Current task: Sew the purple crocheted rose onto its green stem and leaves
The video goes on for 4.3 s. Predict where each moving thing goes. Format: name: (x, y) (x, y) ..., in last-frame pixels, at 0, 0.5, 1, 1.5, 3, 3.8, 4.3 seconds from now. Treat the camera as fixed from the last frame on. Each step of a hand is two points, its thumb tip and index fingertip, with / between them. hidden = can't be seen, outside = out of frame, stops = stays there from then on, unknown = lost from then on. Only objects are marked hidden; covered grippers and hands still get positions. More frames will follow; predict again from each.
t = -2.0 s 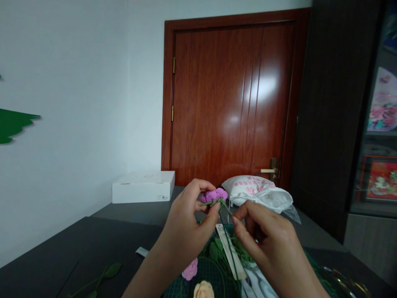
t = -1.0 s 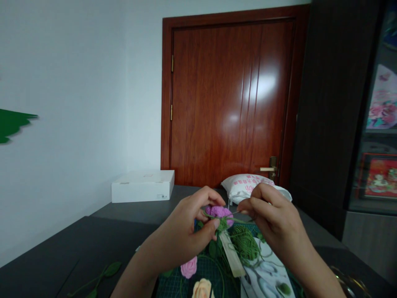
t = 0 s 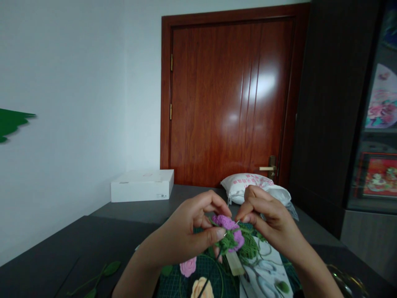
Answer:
purple crocheted rose with green stem: (229, 233) (222, 207) (219, 203) (224, 201) (223, 204) (210, 196) (211, 199)
metal yarn needle: (237, 223) (228, 202) (224, 209) (219, 216) (296, 182) (313, 173) (233, 208)
left hand: (228, 236)/(231, 221) (230, 216)/(223, 202) (228, 216)/(222, 198) (229, 205)/(219, 187) (226, 211)/(238, 209) (211, 203)/(218, 195) (214, 204)/(215, 194)
right hand: (240, 213)/(238, 224) (241, 208)/(227, 202) (230, 212)/(222, 209) (234, 200)/(233, 198) (291, 181)/(283, 209) (302, 182)/(301, 189) (242, 211)/(239, 215)

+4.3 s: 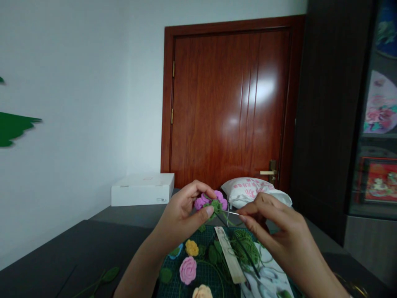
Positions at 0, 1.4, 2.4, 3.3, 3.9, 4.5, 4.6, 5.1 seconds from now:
purple crocheted rose with green stem: (212, 203) (218, 194) (220, 197) (224, 206) (222, 202) (224, 205) (224, 206) (222, 207)
metal yarn needle: (234, 213) (228, 207) (231, 205) (235, 206) (232, 206) (234, 207) hidden hidden
left hand: (215, 209)/(215, 199) (213, 204)/(219, 203) (213, 206)/(217, 204) (221, 207)/(217, 204) (214, 201)/(215, 205) (219, 202)/(220, 208) stops
right hand: (243, 215)/(240, 219) (236, 218)/(238, 232) (240, 208)/(236, 214) (241, 204)/(238, 212) (236, 205)/(233, 214) (239, 205)/(234, 213) (237, 205)/(233, 214) (234, 206)/(234, 216)

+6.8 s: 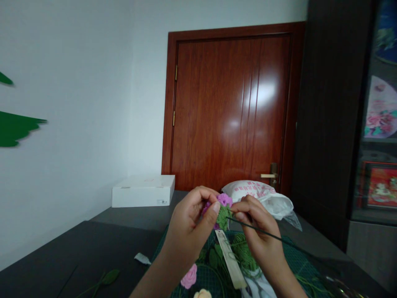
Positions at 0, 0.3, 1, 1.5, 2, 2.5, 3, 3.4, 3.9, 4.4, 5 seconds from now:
purple crocheted rose with green stem: (223, 209) (223, 209) (223, 212) (223, 211) (218, 204) (226, 217) (234, 232) (235, 230) (225, 223) (232, 242) (220, 214)
metal yarn needle: hidden hidden hidden hidden hidden (228, 204) (235, 204) (240, 204) (248, 203) (289, 184) (246, 194)
left hand: (219, 204)/(219, 209) (219, 206)/(219, 210) (221, 207)/(221, 213) (221, 208)/(220, 211) (222, 207)/(214, 196) (232, 224)/(226, 203) (243, 245)/(241, 223) (243, 243)/(238, 221) (234, 232)/(229, 215) (231, 250)/(236, 234) (227, 217)/(222, 205)
right hand: (237, 211)/(230, 217) (235, 211)/(232, 219) (237, 211)/(232, 219) (233, 211)/(232, 220) (232, 212)/(233, 214) (234, 214)/(231, 209) (254, 199)/(251, 214) (253, 203)/(247, 228) (243, 208)/(240, 224) (285, 185)/(289, 196) (240, 203)/(235, 211)

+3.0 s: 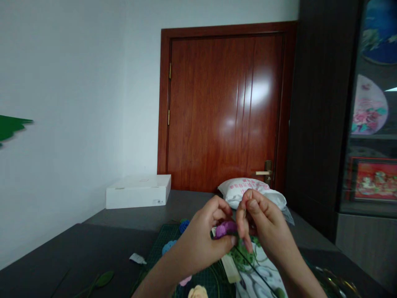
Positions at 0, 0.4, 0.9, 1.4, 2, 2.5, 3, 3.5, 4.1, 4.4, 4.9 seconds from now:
purple crocheted rose with green stem: (226, 228) (226, 227) (217, 220) (223, 239) (212, 212) (212, 208) (213, 208) (216, 210) (210, 205) (211, 207) (216, 203)
metal yarn needle: (226, 202) (232, 201) (239, 201) (278, 181) (238, 192) (235, 199) (240, 191) (240, 191) (233, 198) (239, 195) (242, 195)
left hand: (234, 241)/(233, 220) (234, 239)/(229, 218) (226, 229)/(221, 212) (223, 246)/(228, 231) (218, 215)/(214, 203) (218, 216)/(213, 202) (218, 217)/(214, 202) (219, 218)/(215, 205) (211, 210)/(213, 201) (216, 212)/(223, 205) (213, 203)/(212, 206)
right hand: (244, 196)/(242, 211) (243, 200)/(238, 225) (233, 205)/(232, 221) (275, 182)/(279, 192) (231, 201)/(227, 208) (223, 211)/(223, 214) (222, 209)/(223, 211) (227, 203)/(227, 210) (226, 206)/(229, 219) (222, 205)/(224, 213) (219, 207)/(221, 198)

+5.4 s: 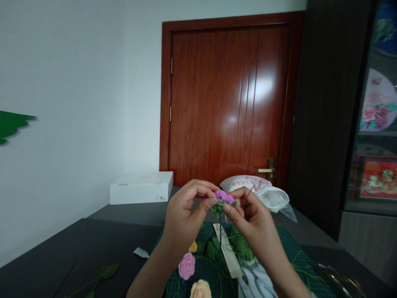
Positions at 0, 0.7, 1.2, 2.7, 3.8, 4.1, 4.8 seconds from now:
purple crocheted rose with green stem: (223, 200) (224, 203) (223, 199) (198, 259) (199, 261) (199, 261) (198, 257)
left hand: (214, 198)/(216, 203) (215, 200)/(216, 203) (222, 206)/(218, 196) (201, 272)/(203, 256) (202, 275)/(203, 259) (202, 275)/(203, 259) (205, 270)/(203, 254)
right hand: (224, 205)/(226, 200) (229, 201)/(229, 198) (230, 199)/(230, 196) (218, 278)/(217, 270) (230, 268)/(230, 262) (239, 256)/(239, 248) unknown

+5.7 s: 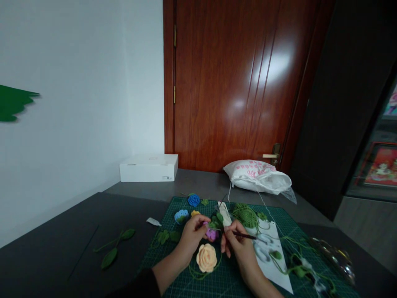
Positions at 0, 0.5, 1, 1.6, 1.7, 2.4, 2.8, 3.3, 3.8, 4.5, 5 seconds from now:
left hand: (211, 224)/(210, 222) (212, 225)/(210, 223) (214, 226)/(210, 224) (215, 230)/(212, 224) (215, 231)/(212, 224) (212, 228)/(210, 225) (213, 226)/(214, 221) (213, 227)/(214, 224) (213, 226)/(213, 224) (212, 228)/(214, 225) (209, 226)/(213, 222)
right hand: (224, 226)/(228, 234) (226, 228)/(227, 237) (228, 228)/(228, 235) (228, 227)/(228, 234) (228, 228)/(228, 234) (227, 228)/(228, 235) (228, 228)/(226, 232) (231, 226)/(230, 234) (233, 226)/(234, 241) (235, 233)/(231, 230) (227, 242)/(222, 239)

